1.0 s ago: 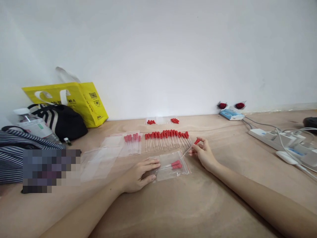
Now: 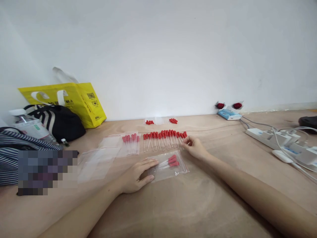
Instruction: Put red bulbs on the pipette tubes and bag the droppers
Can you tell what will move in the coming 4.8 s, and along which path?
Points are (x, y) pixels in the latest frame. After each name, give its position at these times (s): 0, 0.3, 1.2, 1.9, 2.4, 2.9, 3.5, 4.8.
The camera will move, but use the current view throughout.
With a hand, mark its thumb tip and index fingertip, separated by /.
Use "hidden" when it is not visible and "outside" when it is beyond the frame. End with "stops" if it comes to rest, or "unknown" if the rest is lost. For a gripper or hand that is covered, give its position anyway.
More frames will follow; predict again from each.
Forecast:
dropper with red bulb: (187, 138) (188, 138) (190, 154) (174, 169) (169, 168) (169, 168) (169, 168) hidden
dropper with red bulb: (185, 140) (185, 140) (185, 140) (185, 140) (185, 140) (189, 140) (192, 152) (174, 166)
right hand: (183, 145)/(184, 145) (185, 138)/(186, 134) (190, 149)/(192, 142) (182, 169)/(182, 168) (180, 164)/(183, 166) (186, 138)/(186, 134) (191, 148)/(196, 141) (185, 167)/(181, 165)

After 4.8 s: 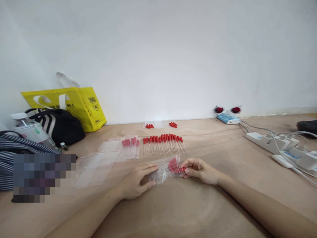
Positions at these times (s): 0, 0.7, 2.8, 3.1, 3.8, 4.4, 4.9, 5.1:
clear zip bag: (166, 169) (169, 171) (131, 151) stops
clear zip bag: (88, 171) (88, 171) (91, 168) (109, 170) (166, 177) (167, 174) stops
dropper with red bulb: hidden hidden (184, 144) (184, 144) (184, 144) (185, 142) (193, 160) (192, 159)
left hand: (155, 183)/(160, 168) (155, 186)/(160, 170) (97, 163)/(94, 167) unknown
right hand: (186, 173)/(182, 171) (184, 167)/(188, 178) (187, 169)/(186, 169) (188, 168)/(186, 168) (186, 143)/(185, 145) (183, 134)/(183, 137) (200, 146)/(199, 149) (200, 146)/(198, 148)

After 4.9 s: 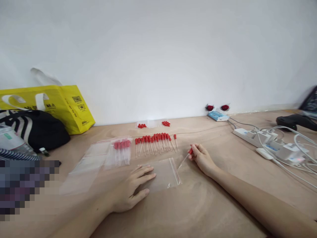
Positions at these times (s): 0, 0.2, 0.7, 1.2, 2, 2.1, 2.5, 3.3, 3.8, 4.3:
clear zip bag: (158, 175) (158, 175) (160, 173) (164, 174) stops
dropper with red bulb: (185, 159) (184, 158) (172, 165) (163, 174) stops
dropper with red bulb: (176, 142) (176, 142) (176, 142) (176, 142) (181, 142) (182, 142) (186, 154) (170, 172) (165, 174) (165, 174)
dropper with red bulb: hidden hidden hidden hidden hidden hidden (171, 143) (171, 143) (171, 143) (181, 143)
left hand: (146, 190)/(157, 176) (147, 190)/(157, 175) (149, 189)/(157, 171) (153, 190)/(160, 171) (149, 190)/(157, 177) (149, 190)/(158, 176) (150, 189)/(157, 175) (149, 190)/(157, 175) stops
right hand: (192, 144)/(191, 147) (192, 144)/(191, 147) (181, 158)/(182, 158) (173, 169)/(173, 168) (176, 136)/(177, 136) (180, 136)/(179, 137) (188, 147)/(190, 143) (177, 170)/(174, 174) (174, 146)/(178, 145) (180, 142)/(179, 135)

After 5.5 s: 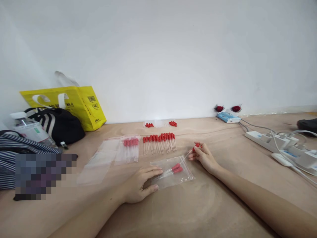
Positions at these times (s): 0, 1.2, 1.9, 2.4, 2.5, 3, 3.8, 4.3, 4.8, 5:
dropper with red bulb: (189, 153) (171, 169) (171, 169) (171, 169) (171, 169) (171, 169) (171, 169) hidden hidden hidden
dropper with red bulb: (193, 149) (206, 153) (203, 153) (198, 155) (200, 155) (196, 155) (186, 158) (174, 165) (170, 167) (169, 167)
right hand: (193, 146)/(196, 145) (178, 163)/(180, 168) (205, 155)/(206, 154) (200, 157)/(202, 157) (202, 156)/(204, 157) (198, 156)/(201, 157) (190, 160)/(189, 158) (181, 161)/(180, 157) (178, 162)/(181, 165) (181, 155)/(183, 158)

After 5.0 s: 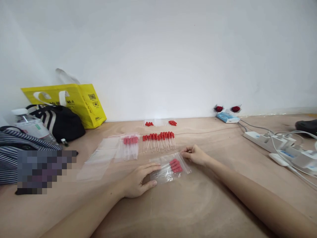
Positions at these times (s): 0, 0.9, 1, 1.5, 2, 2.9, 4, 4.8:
clear zip bag: (170, 169) (170, 169) (170, 169) (170, 169) (170, 169) (169, 168) (161, 178) (127, 156)
clear zip bag: (93, 167) (93, 167) (93, 167) (93, 167) (93, 167) (93, 167) (93, 167) (97, 160)
dropper with red bulb: (174, 140) (175, 140) (177, 139) (191, 150) (187, 151) (170, 164) hidden hidden
left hand: (156, 183)/(163, 169) (156, 183)/(163, 169) (155, 183)/(163, 169) (155, 183)/(162, 168) (155, 183)/(163, 168) (156, 182)/(162, 166) (171, 171)/(170, 160) (118, 141)/(108, 138)
right hand: (180, 153)/(182, 156) (175, 135)/(174, 136) (178, 133)/(177, 135) (195, 141)/(194, 141) (194, 143)/(196, 143) (177, 157)/(177, 158) (173, 164)/(174, 161) (177, 160)/(177, 159)

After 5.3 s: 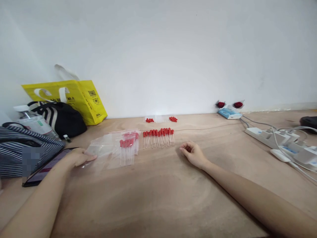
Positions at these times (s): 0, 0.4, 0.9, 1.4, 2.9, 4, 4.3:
clear zip bag: (100, 152) (120, 157) (158, 176) (162, 168) (165, 166) (168, 166) (168, 166)
dropper with red bulb: (173, 138) (173, 138) (173, 136) (178, 139) (174, 160) (171, 167) (170, 168)
left hand: (98, 149)/(87, 154) (120, 148)/(119, 149) (160, 182)/(168, 169) (162, 184)/(167, 168) (158, 178)/(166, 162) (157, 176)/(164, 167) (156, 175)/(164, 168)
right hand: (180, 149)/(181, 150) (180, 138)/(180, 138) (172, 131)/(173, 130) (182, 130)/(182, 130) (181, 160)/(182, 159) unknown

